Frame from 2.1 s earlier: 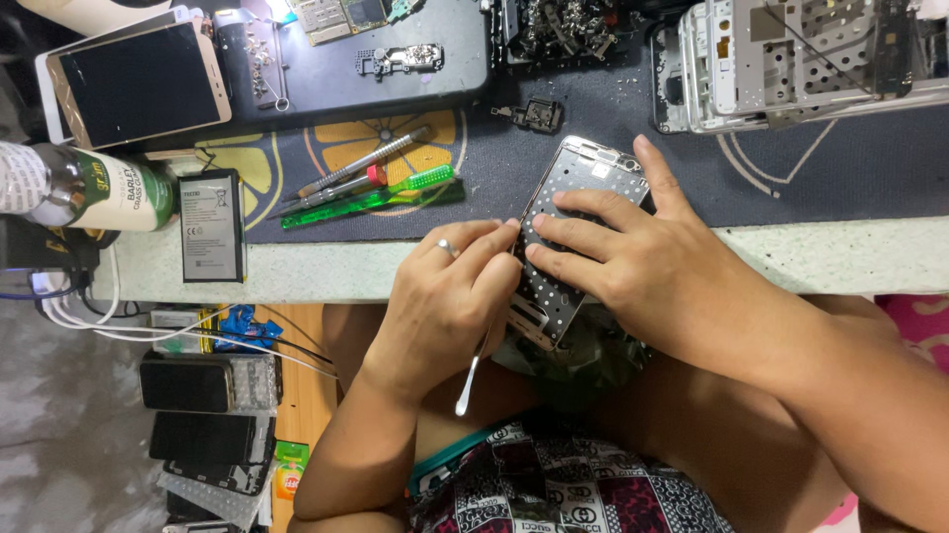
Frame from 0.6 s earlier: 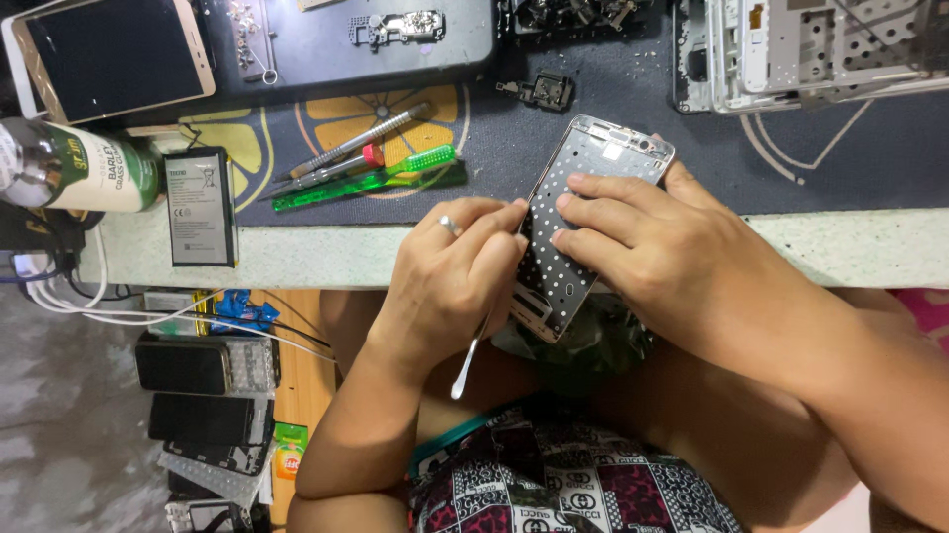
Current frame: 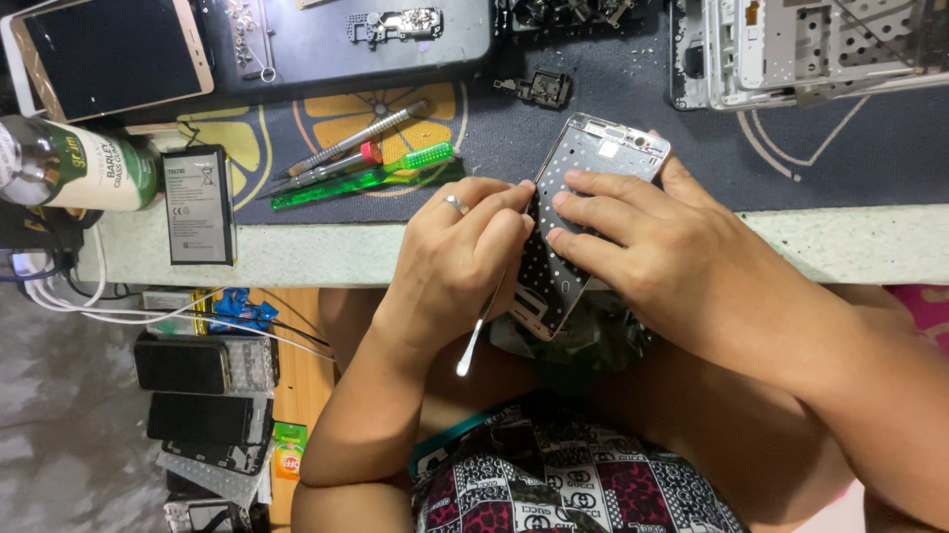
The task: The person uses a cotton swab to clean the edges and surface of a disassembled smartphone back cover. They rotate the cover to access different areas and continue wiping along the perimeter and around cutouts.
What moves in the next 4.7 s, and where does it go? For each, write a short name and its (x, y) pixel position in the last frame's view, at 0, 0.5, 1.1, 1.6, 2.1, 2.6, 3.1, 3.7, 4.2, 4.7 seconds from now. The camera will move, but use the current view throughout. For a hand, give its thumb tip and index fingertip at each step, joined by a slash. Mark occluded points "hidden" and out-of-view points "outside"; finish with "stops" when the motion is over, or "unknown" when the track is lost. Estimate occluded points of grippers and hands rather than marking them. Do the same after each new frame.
perforated smartphone frame: (581, 225) (585, 223) (583, 220) (585, 225) (587, 228) (582, 227) (560, 225) (560, 225) (564, 221) (567, 222)
thin metal pry tool (swab-like stick): (495, 284) (493, 291) (497, 281) (505, 283) (499, 294) (496, 296) (450, 350) (471, 330) (453, 299) (463, 337)
left hand: (524, 232)/(515, 227) (520, 241)/(516, 232) (527, 226)/(516, 226) (524, 237)/(527, 219) (522, 238)/(519, 232) (520, 236)/(515, 234) (480, 289)/(470, 290) (496, 281)/(491, 271) (481, 240)/(472, 236) (489, 312)/(481, 301)

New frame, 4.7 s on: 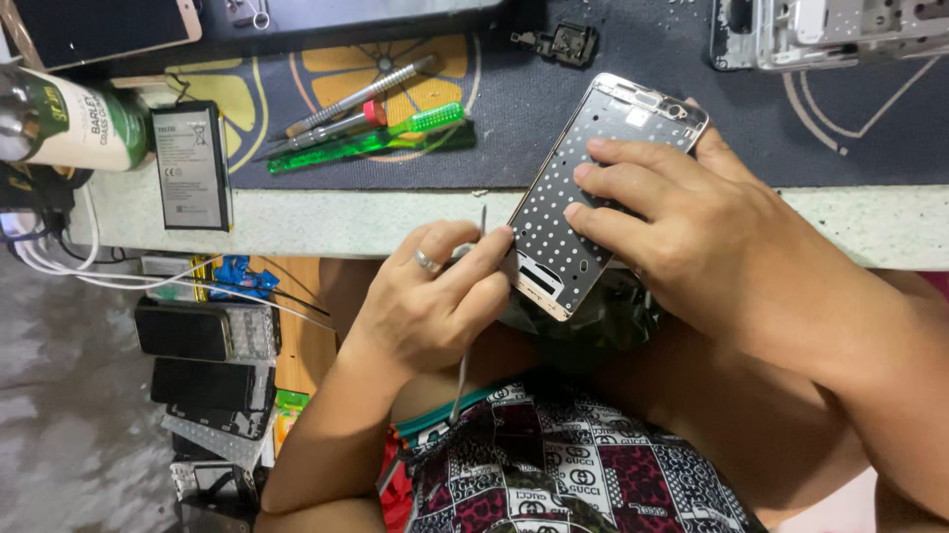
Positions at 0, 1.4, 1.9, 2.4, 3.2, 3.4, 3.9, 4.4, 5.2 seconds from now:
perforated smartphone frame: (601, 195) (609, 193) (607, 204) (642, 171) (642, 171) (642, 171) (642, 171) (642, 171) (617, 155)
thin metal pry tool (swab-like stick): (472, 315) (501, 215) (498, 226) (527, 170) (543, 217) (510, 227) (497, 239) (476, 252) (458, 264)
left hand: (500, 289)/(492, 278) (529, 172)/(536, 148) (533, 105)/(521, 105) (583, 112)/(567, 89) (586, 104)/(560, 118) (567, 110)/(544, 120) (567, 125)/(534, 134) (567, 173)/(528, 163) (530, 196)/(529, 180)
right hand: (639, 242)/(583, 204) (632, 244)/(585, 206) (632, 245)/(584, 214) (619, 407)/(616, 383) (610, 378)/(616, 369) (623, 369)/(628, 360) (623, 364)/(624, 354) (603, 371)/(596, 355) (649, 217)/(573, 169)

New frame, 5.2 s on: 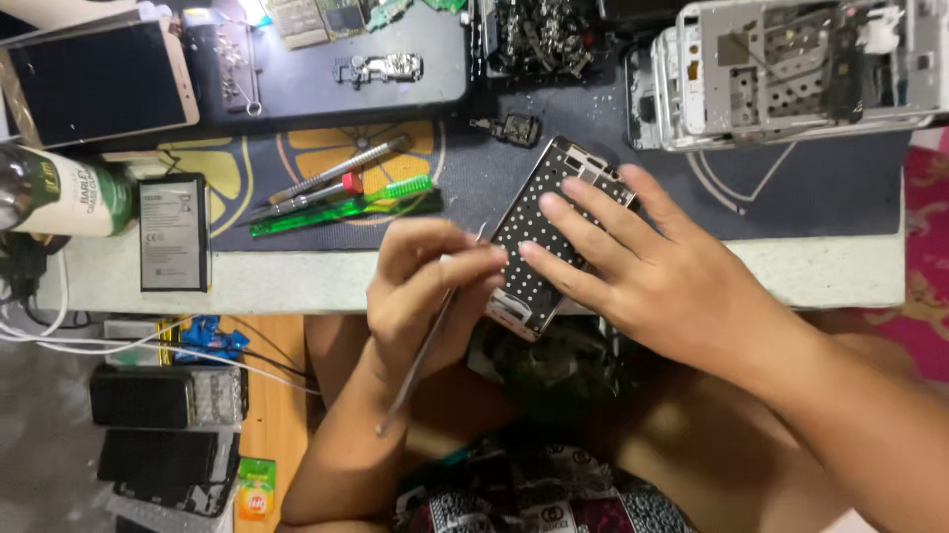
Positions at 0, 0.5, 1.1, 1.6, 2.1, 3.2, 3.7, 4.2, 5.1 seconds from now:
perforated smartphone frame: (558, 238) (539, 261) (544, 271) (539, 267) (543, 274) (538, 287) stops
thin metal pry tool (swab-like stick): (432, 330) (465, 314) (477, 320) (478, 324) stops
left hand: (494, 267)/(492, 254) (505, 265)/(508, 250) (511, 272)/(512, 253) (507, 279)/(511, 251) (507, 280)/(510, 258) stops
right hand: (601, 281)/(532, 241) (590, 319)/(547, 276) (588, 312)/(543, 270) (573, 309)/(538, 272) (576, 308)/(543, 279) (572, 318)/(541, 295) stops

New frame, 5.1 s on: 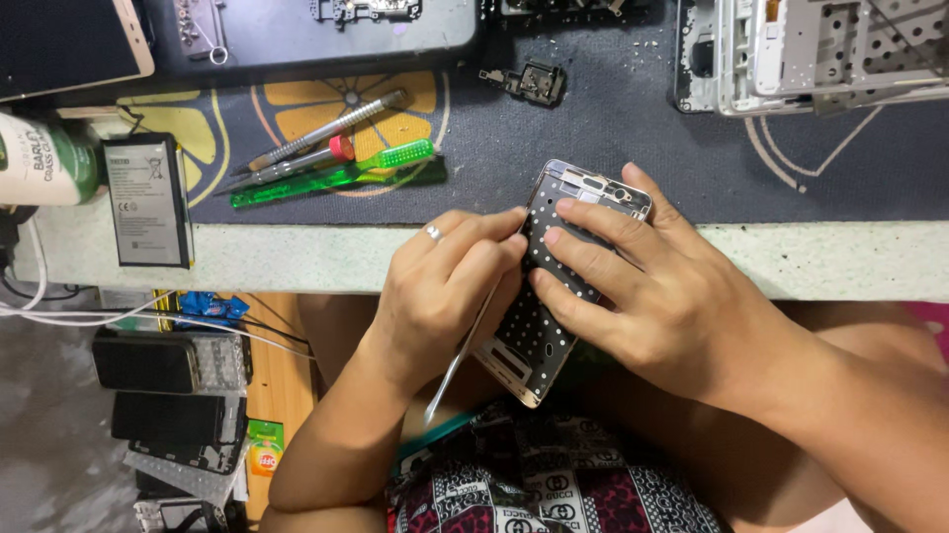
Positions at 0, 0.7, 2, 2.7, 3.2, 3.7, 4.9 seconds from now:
left hand: (518, 264)/(513, 244) (519, 259)/(514, 240) (516, 254)/(512, 235) (522, 254)/(518, 237) (522, 255)/(516, 239) (525, 248)/(524, 226) (529, 248)/(522, 238)

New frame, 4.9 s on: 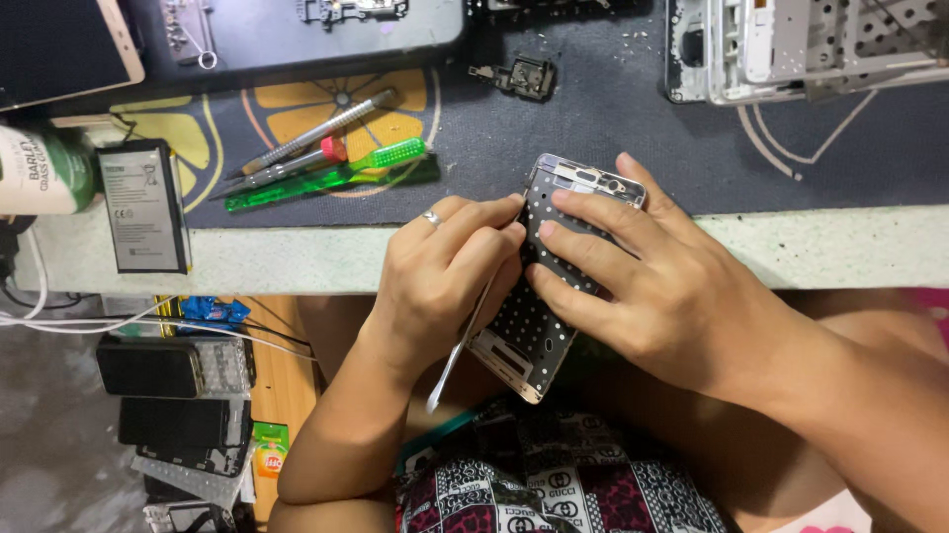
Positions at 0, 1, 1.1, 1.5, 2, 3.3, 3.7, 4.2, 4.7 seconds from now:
perforated smartphone frame: (556, 277) (554, 278) (554, 279) (553, 278) (553, 280) (554, 285) (551, 286) (548, 302) (551, 296)
thin metal pry tool (swab-like stick): (479, 306) (480, 296) (484, 293) (478, 292) (478, 288) (509, 237) (450, 270) (407, 305) (444, 273)
left hand: (522, 240)/(514, 230) (523, 238)/(518, 224) (526, 235)/(517, 222) (525, 237)/(516, 224) (524, 239)/(512, 227) (526, 183)/(525, 182) (503, 181)/(474, 206) (451, 242)/(459, 200) (476, 229)/(480, 198)
right hand: (584, 299)/(550, 274) (589, 295)/(553, 274) (586, 297)/(554, 276) (586, 297)/(554, 276) (589, 295)/(550, 275) (611, 297)/(553, 285) (614, 295)/(541, 277) (608, 318)/(541, 296) (606, 318)/(545, 292)

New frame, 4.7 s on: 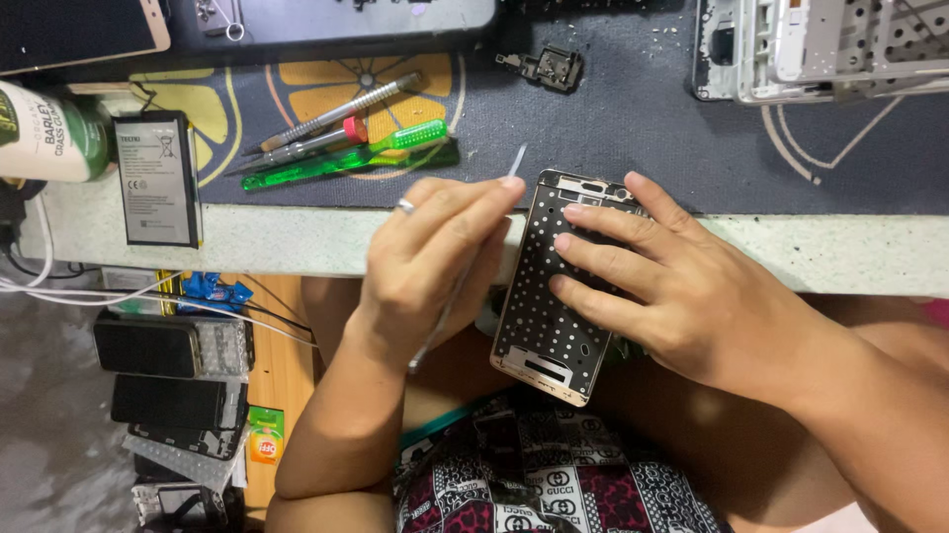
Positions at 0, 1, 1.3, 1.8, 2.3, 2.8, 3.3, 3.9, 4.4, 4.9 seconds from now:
thin metal pry tool (swab-like stick): (467, 259) (497, 285) (499, 287) (496, 285) (495, 286) (492, 289) (494, 288) (493, 289) (503, 284) (486, 282)
left hand: (499, 216)/(508, 184) (533, 236)/(536, 209) (534, 238)/(536, 211) (538, 224)/(538, 210) (533, 230)/(532, 214) (531, 227)/(528, 218) (534, 220)/(526, 219) (531, 222)/(526, 221) (538, 222)/(528, 215) (533, 222)/(518, 223)

